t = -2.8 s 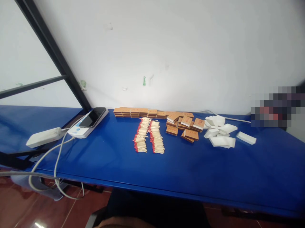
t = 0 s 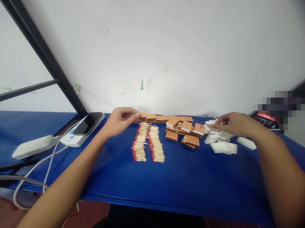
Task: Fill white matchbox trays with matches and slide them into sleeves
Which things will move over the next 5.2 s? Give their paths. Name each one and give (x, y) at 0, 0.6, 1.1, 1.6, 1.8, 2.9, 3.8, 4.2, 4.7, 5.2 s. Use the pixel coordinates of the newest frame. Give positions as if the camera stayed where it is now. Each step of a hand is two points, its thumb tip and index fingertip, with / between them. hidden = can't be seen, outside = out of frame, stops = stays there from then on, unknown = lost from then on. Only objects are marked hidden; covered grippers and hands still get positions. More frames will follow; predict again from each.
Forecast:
white matchbox tray: (211, 125) (163, 134) (154, 140) (153, 130) (153, 131) (149, 129) (149, 130) (153, 135) (155, 140) (154, 136)
left hand: (141, 116)/(140, 119) (157, 145)/(156, 127) (156, 147)/(153, 138) (149, 136)/(148, 128) (150, 138)/(149, 129) (146, 134)/(144, 128) (146, 136)/(145, 128) (149, 142)/(149, 133) (153, 147)/(153, 136) (150, 142)/(151, 132)
right hand: (207, 125)/(218, 129) (163, 139)/(171, 141) (159, 143)/(157, 145) (162, 133)/(160, 129) (160, 133)/(159, 131) (160, 144)/(162, 147) (161, 143)/(165, 147) (162, 137)/(164, 141) (160, 141)/(161, 143) (161, 140)/(162, 142)

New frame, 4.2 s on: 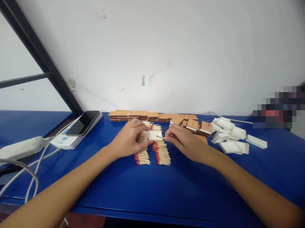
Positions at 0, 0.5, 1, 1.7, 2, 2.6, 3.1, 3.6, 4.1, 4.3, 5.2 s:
left hand: (153, 142)/(152, 132) (157, 148)/(157, 135) (153, 142)/(155, 130) (151, 140)/(152, 128) stops
right hand: (167, 136)/(169, 141) (165, 141)/(166, 143) (166, 139)/(167, 142) (166, 147)/(169, 150) (166, 145)/(169, 149) (167, 146)/(170, 151) (167, 142)/(169, 145) (168, 143)/(169, 146) stops

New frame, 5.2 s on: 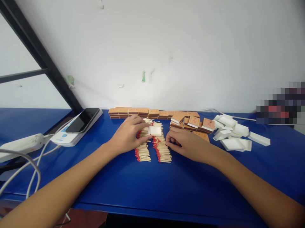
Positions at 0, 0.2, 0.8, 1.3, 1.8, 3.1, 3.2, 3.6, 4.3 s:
right hand: (168, 142)/(170, 145) (168, 141)/(169, 144) (167, 141)/(169, 144) (167, 141)/(169, 145) (167, 136)/(168, 139) (168, 134)/(168, 137) (170, 134)/(170, 138) (168, 141)/(169, 143) (170, 139)/(171, 142)

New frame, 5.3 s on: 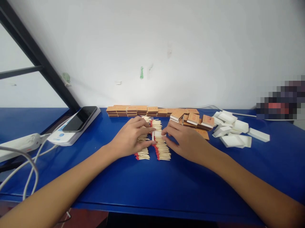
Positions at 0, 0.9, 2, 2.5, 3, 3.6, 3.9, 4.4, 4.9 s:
white matchbox tray: (159, 136) (154, 127) (158, 135) (154, 127) (154, 128) (154, 128) (155, 130) (157, 133) (155, 129)
red-tipped match: hidden hidden hidden hidden hidden (160, 143) (160, 135) (159, 133) hidden
left hand: (156, 143)/(158, 131) (151, 134)/(150, 123) (156, 143)/(157, 131) (152, 134)/(150, 124) (152, 135)/(151, 124) (152, 135)/(150, 124) (152, 136)/(152, 125) (155, 141)/(155, 128) (152, 136)/(152, 125)
right hand: (165, 135)/(164, 137) (168, 143)/(169, 145) (168, 135)/(167, 137) (167, 141)/(167, 141) (166, 141)/(166, 144) (165, 140)/(167, 144) (167, 134)/(168, 137) (166, 134)/(166, 136) (165, 143)/(168, 147)

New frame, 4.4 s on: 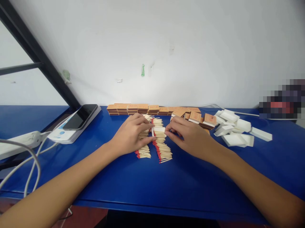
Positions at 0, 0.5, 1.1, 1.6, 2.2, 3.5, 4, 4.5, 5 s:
white matchbox tray: (159, 132) (156, 128) (156, 128) (156, 128) (156, 129) (158, 130) (160, 135) (161, 133) (156, 125)
left hand: (157, 139)/(156, 127) (153, 134)/(153, 123) (153, 135)/(153, 123) (153, 135)/(153, 123) (153, 135)/(153, 123) (156, 138)/(155, 125) (159, 142)/(160, 130) (159, 142)/(160, 129) (154, 132)/(154, 120)
right hand: (167, 132)/(168, 135) (167, 142)/(169, 146) (167, 141)/(170, 145) (167, 140)/(169, 144) (167, 142)/(169, 145) (168, 132)/(171, 135) (168, 133)/(170, 137) (166, 132)/(167, 135) (169, 131)/(171, 133)

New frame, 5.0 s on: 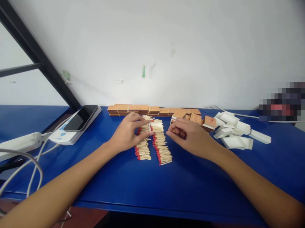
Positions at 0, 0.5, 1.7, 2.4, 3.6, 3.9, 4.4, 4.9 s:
white matchbox tray: (156, 127) (155, 125) (161, 137) (157, 129) (157, 129) (156, 129) (157, 130) (158, 131)
red-tipped match: hidden hidden hidden hidden hidden hidden (162, 146) (163, 136)
left hand: (154, 135)/(154, 122) (153, 133)/(152, 121) (158, 144)/(160, 130) (155, 135)/(156, 123) (154, 135)/(155, 123) (154, 136)/(154, 123) (154, 136)/(154, 124) (156, 139)/(156, 127)
right hand: (169, 133)/(171, 136) (167, 142)/(169, 146) (170, 136)/(171, 139) (167, 146)/(169, 148) (167, 144)/(170, 148) (168, 145)/(171, 149) (169, 146)/(171, 150) (169, 136)/(171, 139)

